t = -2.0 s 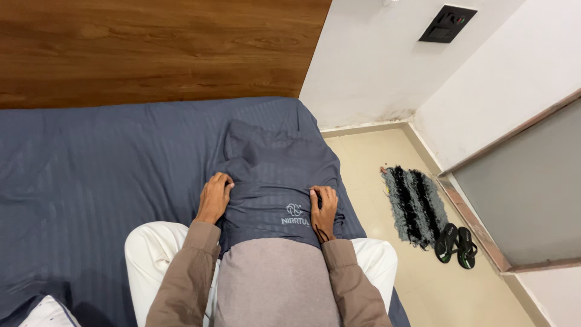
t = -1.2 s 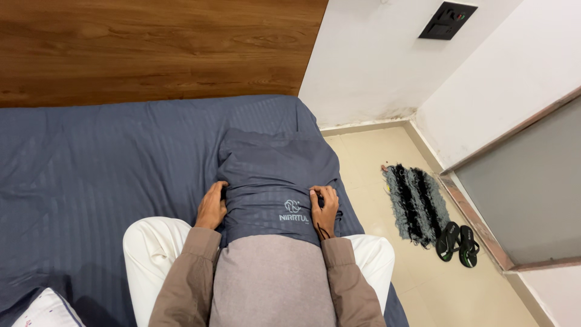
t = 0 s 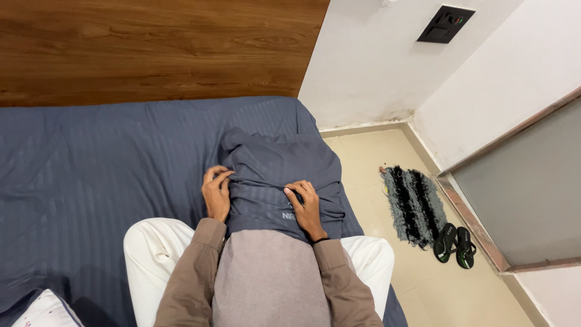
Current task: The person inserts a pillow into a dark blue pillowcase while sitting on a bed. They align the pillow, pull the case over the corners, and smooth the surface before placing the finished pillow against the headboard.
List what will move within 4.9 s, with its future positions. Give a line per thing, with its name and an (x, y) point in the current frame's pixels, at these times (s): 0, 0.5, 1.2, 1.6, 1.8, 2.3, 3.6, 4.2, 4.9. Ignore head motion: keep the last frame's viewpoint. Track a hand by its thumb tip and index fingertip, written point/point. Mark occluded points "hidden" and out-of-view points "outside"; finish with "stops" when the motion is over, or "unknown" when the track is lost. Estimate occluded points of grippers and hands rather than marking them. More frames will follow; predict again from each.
dark blue pillowcase: (281, 183) (282, 185) (280, 188) (287, 172) (289, 136) (282, 156) (282, 160) (277, 159) (275, 156)
gray-mauve pillow: (271, 278) (270, 281) (274, 283) (277, 263) (277, 242) (276, 248) (283, 249) (288, 246) (290, 244)
left hand: (228, 178)/(231, 171) (228, 196)/(229, 192) (235, 200)/(233, 193) (240, 153)/(238, 148) (235, 136)/(234, 134) (238, 160)/(237, 153) (274, 200)/(275, 187) (230, 197)/(231, 187) (222, 202)/(227, 193)
right hand: (286, 190)/(287, 187) (288, 191)/(289, 189) (336, 201)/(335, 199) (345, 168)/(346, 165) (348, 144)/(349, 146) (334, 172)/(333, 167) (305, 214)/(302, 196) (237, 239)/(240, 216) (237, 230)/(243, 202)

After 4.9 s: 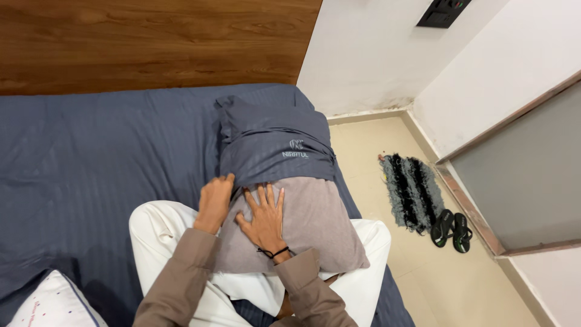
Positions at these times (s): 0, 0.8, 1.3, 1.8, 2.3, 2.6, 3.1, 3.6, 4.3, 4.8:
dark blue pillowcase: (275, 143) (277, 143) (279, 147) (281, 149) (277, 148) (278, 148) (278, 145) (293, 83) (277, 107) (274, 107)
gray-mauve pillow: (292, 227) (296, 227) (297, 231) (291, 231) (288, 234) (289, 240) (284, 229) (291, 177) (280, 171) (280, 178)
left hand: (224, 189)/(229, 181) (251, 196)/(257, 191) (295, 197)/(299, 192) (299, 195)/(305, 187) (336, 181)/(335, 182) (333, 199)/(335, 197) (231, 189)/(223, 173) (240, 134)/(241, 116) (232, 151)/(228, 147) (209, 165)/(209, 162)
right hand: (239, 215)/(245, 188) (248, 221)/(258, 194) (278, 222)/(293, 197) (340, 192)/(341, 189) (332, 191)/(324, 190) (330, 196)/(326, 192) (332, 186)/(336, 171) (351, 131)/(351, 124) (228, 173)/(232, 145) (228, 179)/(235, 151)

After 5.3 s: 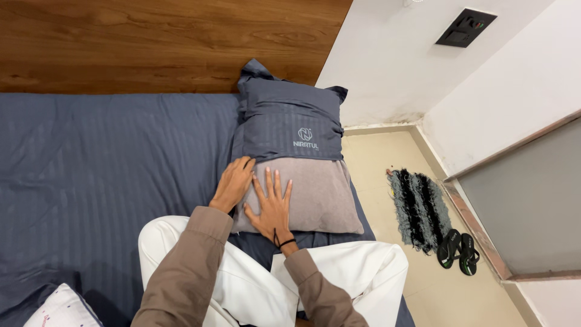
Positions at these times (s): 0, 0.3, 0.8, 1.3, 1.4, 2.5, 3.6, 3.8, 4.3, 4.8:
dark blue pillowcase: (290, 119) (291, 119) (292, 119) (300, 124) (301, 126) (299, 127) (295, 129) (294, 130) (291, 130) (289, 127)
gray-mauve pillow: (298, 195) (300, 195) (301, 195) (308, 196) (310, 197) (293, 200) (286, 207) (286, 204) (295, 203) (298, 202)
left hand: (250, 173)/(253, 160) (254, 175)/(257, 167) (263, 177)/(263, 168) (280, 182)/(288, 172) (279, 182)/(287, 172) (332, 170)/(331, 162) (264, 172)/(269, 164) (227, 190)/(219, 180) (232, 172)/(230, 160) (218, 195)/(219, 179)
right hand: (245, 205)/(255, 175) (244, 207)/(256, 176) (265, 205)/(279, 176) (267, 208)/(280, 181) (272, 209)/(282, 182) (351, 191)/(355, 194) (338, 193)/(340, 188) (336, 196)/(339, 180) (267, 224)/(256, 200) (282, 212)/(263, 190)

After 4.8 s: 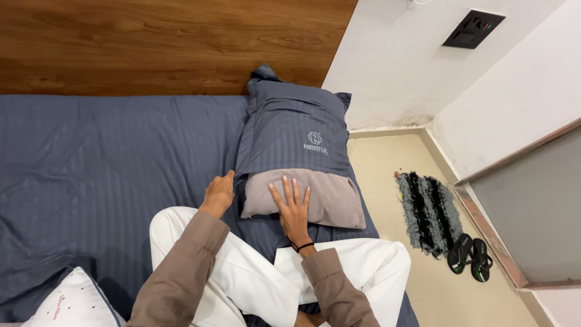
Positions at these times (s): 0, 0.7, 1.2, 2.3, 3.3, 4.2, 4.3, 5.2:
gray-mauve pillow: (304, 197) (307, 200) (308, 202) (300, 205) (302, 196) (303, 192) (303, 193) (292, 204)
left hand: (229, 191)/(230, 176) (263, 177)/(269, 166) (265, 189)/(263, 183) (267, 186)/(266, 180) (346, 221)/(367, 202) (331, 207)/(340, 199) (330, 208)/(340, 200) (338, 236)/(348, 218)
right hand: (289, 206)/(271, 185) (267, 228)/(267, 187) (270, 228)/(268, 190) (344, 185)/(347, 172) (353, 200)/(346, 195) (332, 179)/(332, 173) (336, 177)/(335, 175) (364, 198)/(369, 196)

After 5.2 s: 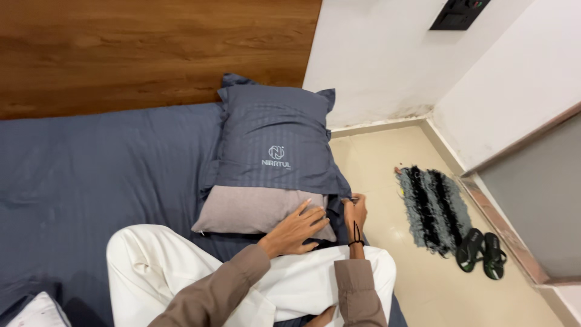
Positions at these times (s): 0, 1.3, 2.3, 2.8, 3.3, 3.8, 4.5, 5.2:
dark blue pillowcase: (275, 139) (270, 140) (272, 143) (271, 142) (263, 143) (265, 145) (263, 144) (270, 148)
gray-mauve pillow: (263, 211) (272, 214) (269, 215) (275, 215) (275, 216) (290, 220) (271, 219) (270, 224)
left hand: (313, 242)/(322, 222) (240, 193)/(238, 187) (217, 191)/(218, 179) (209, 201)/(214, 200) (208, 201)/(214, 177) (241, 216)/(243, 216) (240, 206)/(238, 204) (214, 199)/(219, 187)
right hand: (348, 198)/(354, 195) (310, 200)/(311, 196) (232, 238)/(214, 216) (241, 231)/(226, 206) (238, 236)/(222, 211) (238, 239)/(236, 224) (308, 197)/(303, 183) (327, 211)/(323, 201)

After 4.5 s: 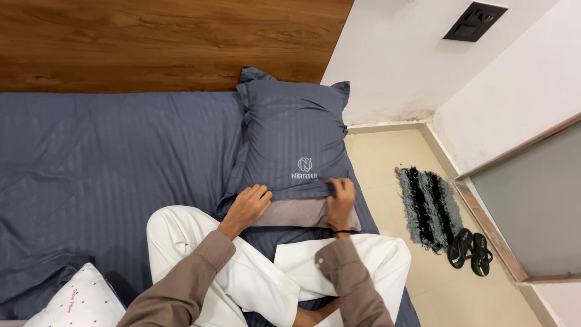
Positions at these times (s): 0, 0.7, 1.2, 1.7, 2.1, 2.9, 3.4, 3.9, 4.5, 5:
dark blue pillowcase: (294, 141) (298, 145) (296, 172) (301, 209) (300, 201) stops
gray-mauve pillow: (298, 213) (294, 218) (299, 254) (307, 306) (300, 301) (296, 306) (293, 305) (295, 306) (295, 301) (300, 300)
left hand: (268, 199)/(267, 198) (240, 191)/(245, 179) (232, 235)/(242, 222) (233, 289)/(249, 271) (314, 189)/(309, 179) (295, 184)/(294, 185) (271, 183)/(269, 181) (264, 179)/(263, 178) (262, 170)/(261, 170) (256, 168)/(255, 167)
right hand: (333, 194)/(329, 181) (348, 209)/(345, 199) (366, 251)/(358, 236) (381, 284)/(367, 279) (320, 184)/(320, 172) (325, 192)/(325, 192) (335, 192)/(336, 189) (344, 184)/(343, 172) (349, 175)/(349, 175) (339, 179)/(340, 173)

